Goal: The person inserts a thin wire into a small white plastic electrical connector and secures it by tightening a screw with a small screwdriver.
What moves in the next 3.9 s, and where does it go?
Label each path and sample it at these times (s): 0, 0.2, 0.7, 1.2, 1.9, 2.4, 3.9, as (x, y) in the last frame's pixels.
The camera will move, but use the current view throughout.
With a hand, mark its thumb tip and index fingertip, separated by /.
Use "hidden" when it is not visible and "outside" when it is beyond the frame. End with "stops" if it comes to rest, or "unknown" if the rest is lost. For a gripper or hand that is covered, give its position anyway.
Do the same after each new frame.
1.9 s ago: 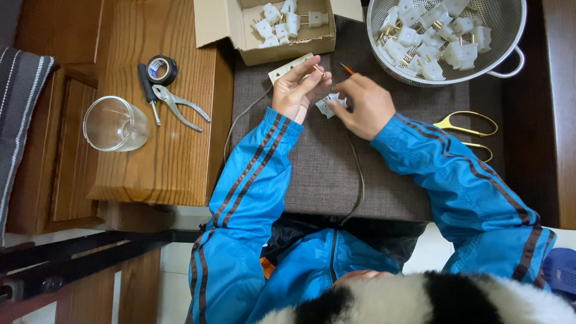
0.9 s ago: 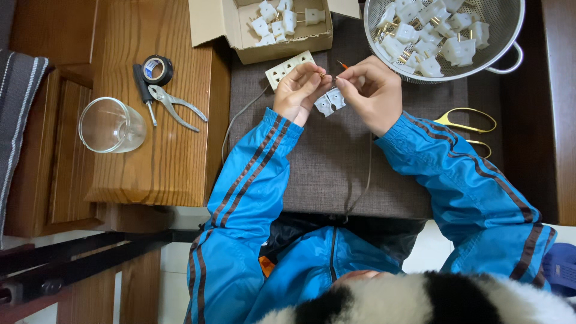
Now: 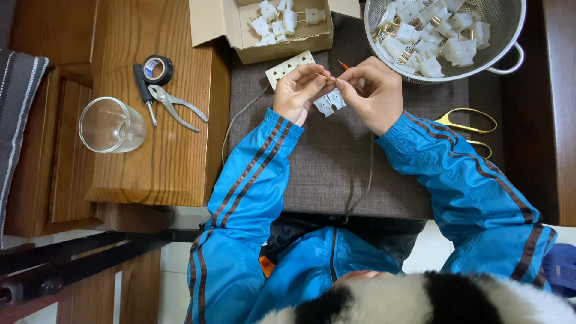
thin grey electrical wire: (372, 162) (372, 162) (370, 161) (367, 161) (370, 162) (370, 163) (355, 163)

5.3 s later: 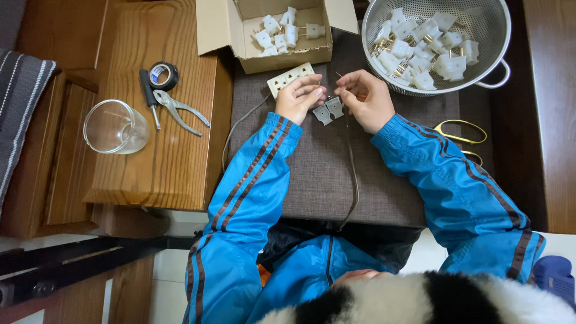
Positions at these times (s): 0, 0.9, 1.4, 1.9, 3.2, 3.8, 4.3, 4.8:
thin grey electrical wire: (353, 166) (349, 167) (348, 171) (348, 168) (329, 171) (332, 170) (331, 170) (327, 173)
left hand: (322, 90)/(319, 77) (336, 104)/(338, 94) (332, 102)/(336, 94) (341, 107)/(340, 98) (335, 109)/(335, 102) (337, 107)/(336, 99) (335, 108)/(336, 101) (338, 115)/(338, 109)
right hand: (342, 93)/(339, 84) (338, 91)/(339, 82) (341, 91)/(344, 82) (336, 93)/(339, 86) (338, 103)/(337, 100) (341, 101)/(341, 99) (340, 104)/(349, 103) (342, 105)/(342, 108)

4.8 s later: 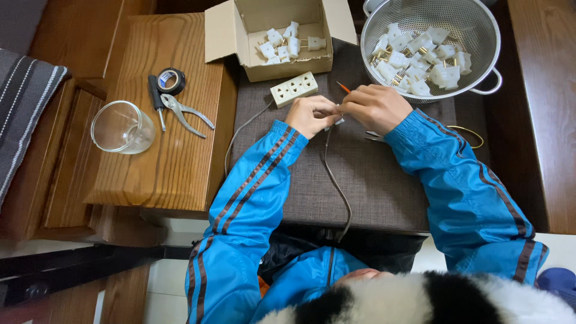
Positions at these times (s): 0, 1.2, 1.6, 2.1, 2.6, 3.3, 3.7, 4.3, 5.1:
left hand: (340, 119)/(340, 113) (338, 109)/(340, 106) (340, 112)/(340, 109) (340, 116)/(341, 112) (342, 115)/(341, 110) (340, 112)/(340, 109) (342, 114)/(344, 113) (341, 112)/(342, 111) (337, 104)/(333, 96)
right hand: (345, 108)/(344, 111) (345, 107)/(350, 106) (345, 110)/(347, 106) (346, 113)/(348, 111) (345, 110)/(344, 108) (341, 110)/(344, 105) (349, 108)/(349, 111) (345, 109)/(349, 108) (334, 114)/(335, 99)

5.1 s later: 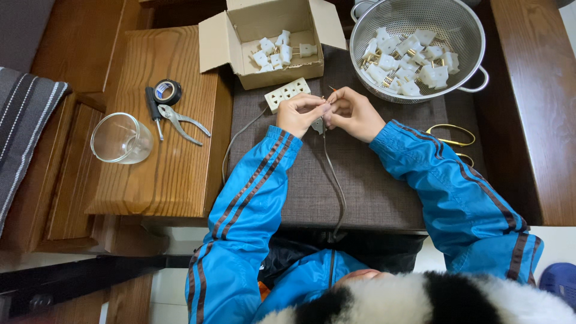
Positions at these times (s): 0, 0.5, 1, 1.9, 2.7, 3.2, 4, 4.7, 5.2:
small brass plug pin with screw terminal: (324, 100) (323, 100) (324, 100) (326, 100) (325, 97) (320, 92) (314, 90) (319, 95) (305, 91)
thin grey electrical wire: (334, 174) (347, 171) (347, 171) (347, 171) (352, 170) (353, 170) stops
left hand: (329, 107)/(325, 99) (328, 106)/(324, 100) (328, 105)/(324, 99) (328, 105)/(326, 101) (327, 104)/(325, 99) (321, 97)/(323, 94) (321, 98)/(314, 82) (323, 98)/(320, 89) (315, 95)/(311, 82)
right hand: (327, 117)/(327, 103) (328, 112)/(325, 103) (329, 107)/(328, 104) (334, 100)/(330, 102) (329, 105)/(328, 107) (333, 100)/(333, 100) (340, 93)/(339, 93) stops

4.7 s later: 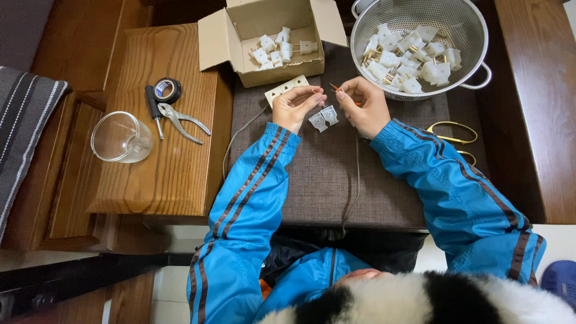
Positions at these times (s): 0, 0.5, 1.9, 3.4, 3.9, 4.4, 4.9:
small brass plug pin with screw terminal: (320, 93) (306, 88) (323, 98) (321, 95) stops
left hand: (324, 95)/(320, 86) (316, 93)/(312, 80) (319, 94)/(322, 90) (328, 101)/(326, 90) (328, 100)/(332, 97) stops
right hand: (338, 92)/(338, 91) (339, 92)/(341, 91) (333, 99)/(336, 101) stops

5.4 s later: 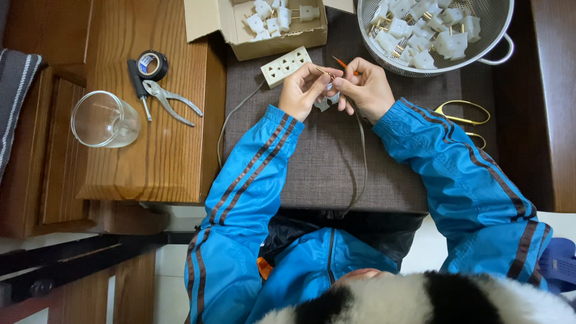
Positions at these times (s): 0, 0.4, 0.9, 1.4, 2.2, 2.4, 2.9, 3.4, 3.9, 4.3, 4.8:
thin grey electrical wire: (364, 153) (362, 152) (351, 154) (355, 154) (353, 154) (354, 154) (354, 154) (346, 154) stops
small orange screwdriver: (344, 66) (344, 66) (344, 66) (344, 66) (344, 66) (344, 66) (344, 66) (344, 66) (357, 62) (377, 39) (371, 60)
left hand: (330, 75)/(332, 78) (330, 77)/(332, 71) (324, 70)/(327, 66) (326, 71)/(331, 67) (328, 74)/(331, 71) (333, 82)/(335, 78) (333, 84)/(335, 79) (323, 74)/(327, 72) stops
right hand: (332, 79)/(347, 80) (332, 78)/(339, 81) (330, 86)/(333, 89) (335, 81)/(334, 84) (339, 78)/(343, 71) (338, 78)/(333, 71) (337, 81)/(337, 77) (394, 87)/(391, 86) (366, 72)/(376, 76) (383, 32)/(384, 33) (377, 48)/(379, 55)

